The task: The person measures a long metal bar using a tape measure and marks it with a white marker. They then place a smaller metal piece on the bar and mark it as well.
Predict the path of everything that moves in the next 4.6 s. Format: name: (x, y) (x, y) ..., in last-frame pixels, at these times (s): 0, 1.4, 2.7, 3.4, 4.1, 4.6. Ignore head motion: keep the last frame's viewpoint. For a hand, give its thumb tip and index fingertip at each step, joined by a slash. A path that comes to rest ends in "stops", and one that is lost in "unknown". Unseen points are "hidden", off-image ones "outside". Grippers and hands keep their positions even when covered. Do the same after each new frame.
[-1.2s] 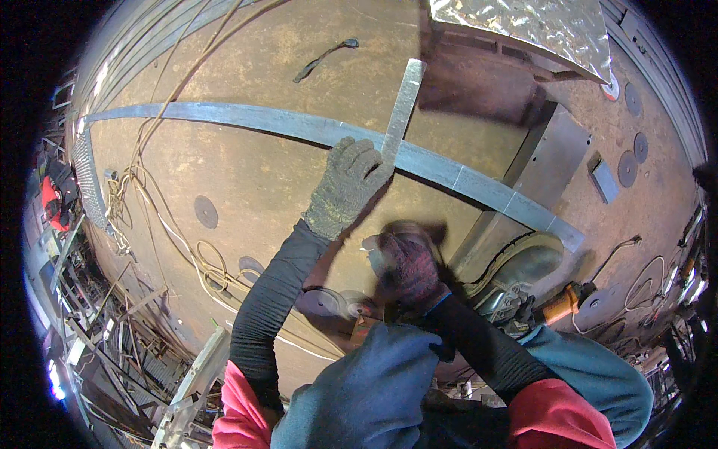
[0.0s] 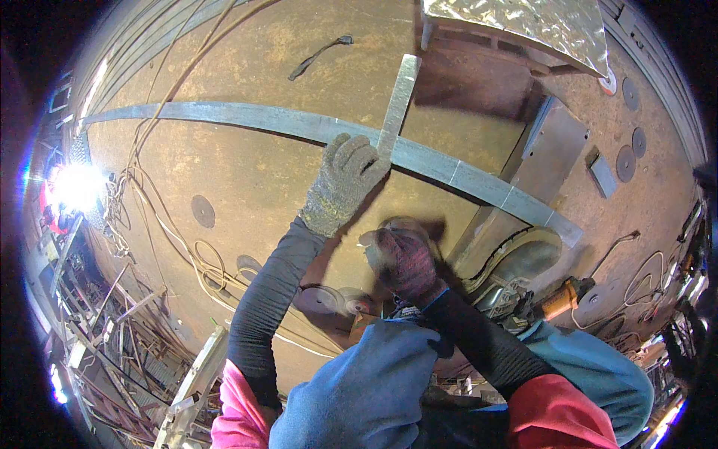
steel try square: (398, 106) (407, 101) (410, 100) (400, 105) (350, 106) (345, 85)
small white marker: (363, 246) (410, 142) (404, 216) hidden hidden hidden
left hand: (373, 180)/(385, 163) (385, 174)/(395, 146) (386, 166)/(398, 135) (380, 171)/(386, 161) (333, 179)/(335, 168) (334, 154)/(338, 141)
right hand: (375, 257)/(369, 241) (412, 145)/(419, 145) (408, 219)/(414, 224) (374, 271)/(376, 265) (374, 268)/(378, 258) (367, 267)/(376, 257)

